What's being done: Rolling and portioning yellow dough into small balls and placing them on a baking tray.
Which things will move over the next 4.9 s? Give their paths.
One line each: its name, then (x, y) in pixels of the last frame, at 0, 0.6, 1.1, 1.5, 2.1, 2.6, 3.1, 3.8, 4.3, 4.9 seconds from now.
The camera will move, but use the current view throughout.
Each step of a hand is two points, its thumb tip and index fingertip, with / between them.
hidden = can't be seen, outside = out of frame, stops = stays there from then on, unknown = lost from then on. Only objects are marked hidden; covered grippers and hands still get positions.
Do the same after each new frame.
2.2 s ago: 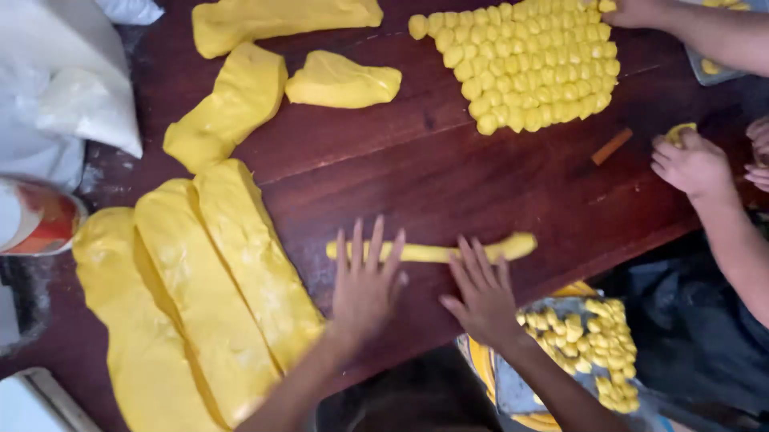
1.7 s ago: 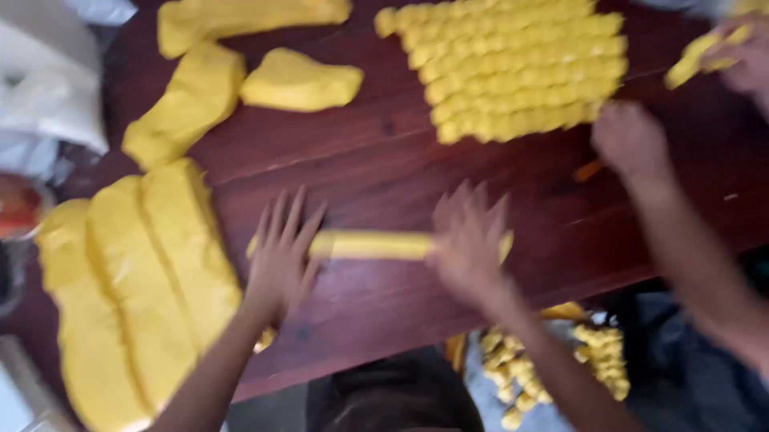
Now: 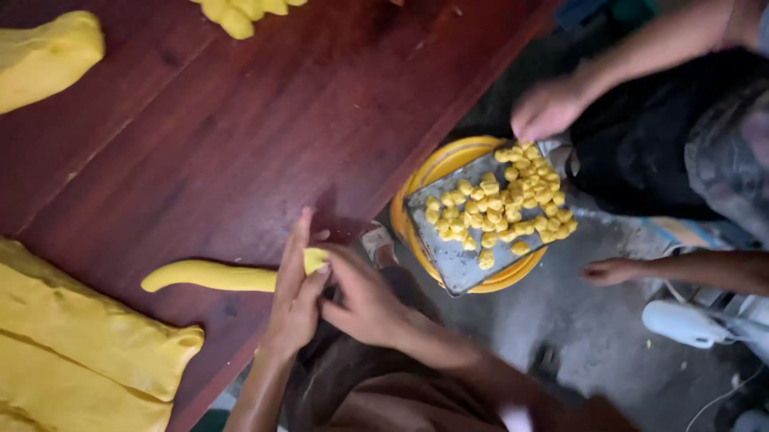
yellow dough rope: (234, 277) (202, 336) (229, 309) (220, 329) (284, 270) stops
small yellow dough piece: hidden (374, 347) (308, 378) (228, 415) (389, 347) outside outside outside outside outside
left hand: (316, 276)/(297, 216) (277, 365)/(280, 349) (306, 281)/(296, 226) (283, 352)/(288, 335) outside outside outside outside outside outside
right hand: (325, 301)/(323, 259) (371, 320)/(375, 315) (306, 300)/(300, 255) (262, 333)/(258, 329) (400, 298)/(392, 302) outside outside outside outside outside

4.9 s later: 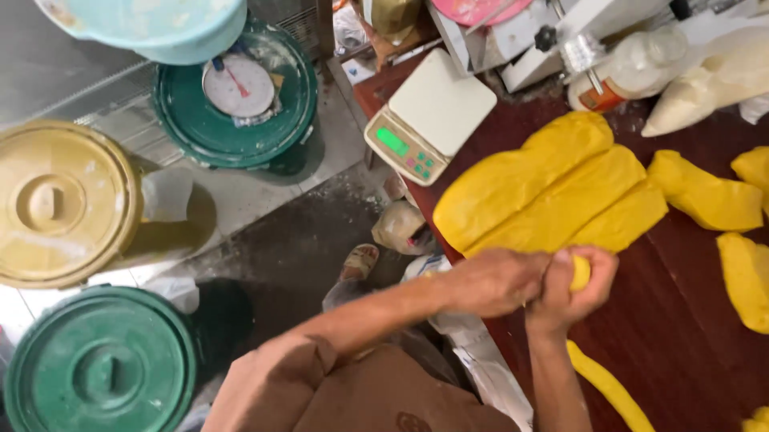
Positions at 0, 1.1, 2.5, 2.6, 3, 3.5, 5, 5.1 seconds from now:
yellow dough rope: (607, 384) (607, 384) (607, 384) (607, 384) (578, 428) outside (623, 401) (611, 403)
small yellow dough piece: (578, 271) (455, 131) outside outside outside outside hidden hidden
left hand: (532, 280)/(534, 279) (483, 334)/(475, 330) (578, 258)/(583, 243) (568, 259)/(578, 248) (534, 416)/(581, 406) (552, 421)/(593, 410) (577, 402)/(607, 392) (565, 424)/(595, 413)
right hand: (550, 250)/(562, 250) (507, 255)/(508, 254) outside outside outside outside outside outside

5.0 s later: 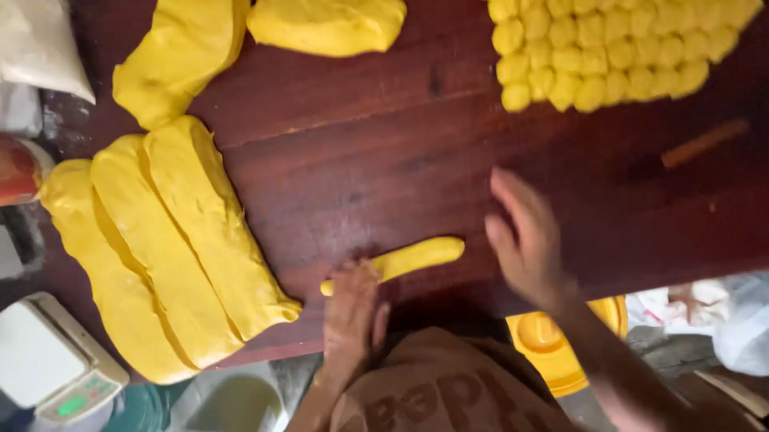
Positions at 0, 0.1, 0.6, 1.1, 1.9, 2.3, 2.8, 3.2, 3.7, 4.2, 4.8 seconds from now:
yellow dough rope: (396, 263) (389, 291) (378, 261) (378, 326) (357, 318) (358, 260) (400, 278) (377, 336) (350, 221) (395, 316) (410, 72)
small yellow dough ball: hidden hidden hidden hidden (462, 253) (466, 0) (450, 8) stops
small yellow dough ball: hidden hidden hidden hidden hidden hidden hidden (479, 250) (467, 38) stops
left hand: (392, 313)/(381, 283) (405, 349)/(397, 315) (398, 296)/(378, 243) (458, 325)/(455, 301) (373, 311)/(376, 295) (370, 272)/(374, 263) (389, 328)/(404, 273) (400, 337)/(409, 318) (361, 215)/(358, 189) (403, 346)/(407, 343) (471, 59)/(448, 45)
right hand: (488, 233)/(492, 192) (459, 316)/(459, 267) (396, 253)/(405, 202) (455, 318)/(461, 287) (461, 265)/(463, 259) (449, 19)/outside (384, 295)/(388, 264) (469, 255)/(476, 244) (445, 78)/(483, 27) (379, 327)/(385, 311) (486, 126)/(502, 88)

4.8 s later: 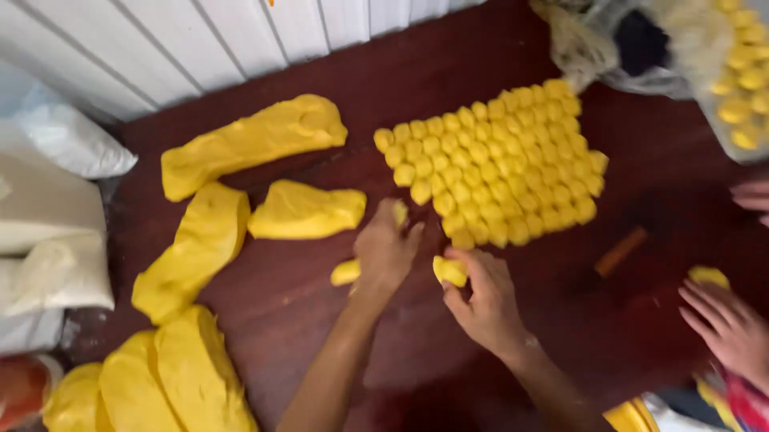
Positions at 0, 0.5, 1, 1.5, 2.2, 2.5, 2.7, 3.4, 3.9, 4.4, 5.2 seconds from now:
yellow dough rope: (373, 246) (370, 281) outside (378, 269) (369, 317) outside outside (371, 353) (387, 367) outside (389, 283)
small yellow dough ball: (451, 271) (425, 227) (425, 227) (425, 227) (425, 227) hidden hidden hidden hidden hidden hidden
small yellow dough ball: hidden hidden hidden (464, 340) (436, 236) (436, 236) (436, 236) (436, 236) hidden hidden hidden
small yellow dough ball: hidden hidden hidden hidden hidden hidden hidden (457, 248) (440, 233) stops
small yellow dough ball: hidden hidden hidden hidden hidden hidden hidden hidden hidden outside (441, 249)
left hand: (421, 233)/(400, 224) (387, 286)/(378, 234) outside (405, 287)/(397, 283) (386, 314)/(383, 285) outside/(374, 405) outside (378, 337)/(386, 330) (374, 402)/(378, 329) outside (390, 281)/(399, 281)
right hand: (443, 287)/(448, 258) (410, 303)/(424, 259) outside (450, 355)/(463, 351) (407, 338)/(426, 291) outside/(380, 411) outside (452, 254)/(467, 238) (378, 384)/(382, 349) outside/(454, 427) (421, 313)/(452, 266)

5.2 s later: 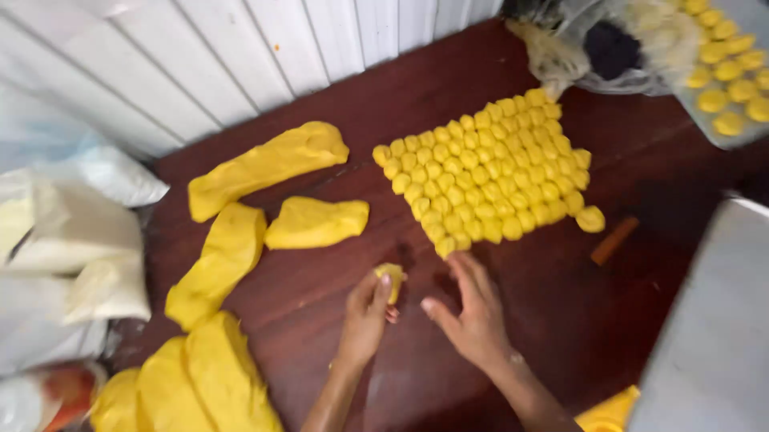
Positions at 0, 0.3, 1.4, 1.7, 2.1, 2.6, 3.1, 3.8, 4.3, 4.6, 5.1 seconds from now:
yellow dough rope: (389, 281) (372, 379) (412, 258) (426, 216) (331, 402) outside (232, 334) (272, 269) hidden hidden hidden
short yellow dough slab: (316, 223) (316, 223) (316, 223) (316, 223) (316, 223) (316, 223) (305, 217) (342, 282) (360, 370) (367, 361) (388, 350)
small yellow dough ball: hidden hidden (455, 296) (441, 242) (439, 263) (441, 255) (442, 247) stops
left hand: (389, 278)/(398, 279) (356, 412)/(355, 379) (419, 270)/(418, 246) (426, 246)/(424, 211) outside/(332, 395) outside/(271, 431) (248, 339)/(232, 316) (308, 303)/(285, 274) (335, 413)/(318, 390) (345, 384)/(342, 370) (396, 411)/(375, 361)
right hand: (420, 304)/(444, 260) (373, 388)/(381, 362) (455, 310)/(447, 284) (435, 253)/(447, 239) (443, 277)/(441, 268) (382, 295)/(388, 273) (345, 205)/(359, 195) (376, 268)/(376, 239) (411, 326)/(413, 315) (396, 358)/(386, 341) (377, 429)/(380, 358)

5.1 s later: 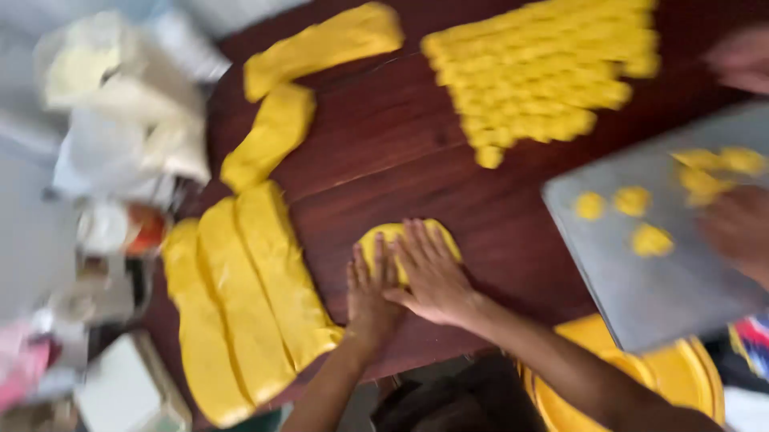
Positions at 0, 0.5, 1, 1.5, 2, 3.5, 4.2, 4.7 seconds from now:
short yellow dough slab: (407, 250) (401, 280) (396, 269) (387, 274) (399, 270) (407, 273) (412, 281) (405, 265)
left hand: (405, 301)/(394, 258) (405, 261)/(395, 215) (396, 289)/(392, 255) (396, 261)/(381, 224) (372, 251)/(374, 227) (401, 284)/(390, 256) (431, 302)/(421, 263) (416, 308)/(404, 266)
right hand: (386, 300)/(399, 248) (384, 241)/(393, 210) (400, 270)/(402, 245) (382, 242)/(392, 227) (390, 244)/(391, 225) (403, 251)/(423, 242) (419, 296)/(423, 260) (440, 296)/(445, 259)

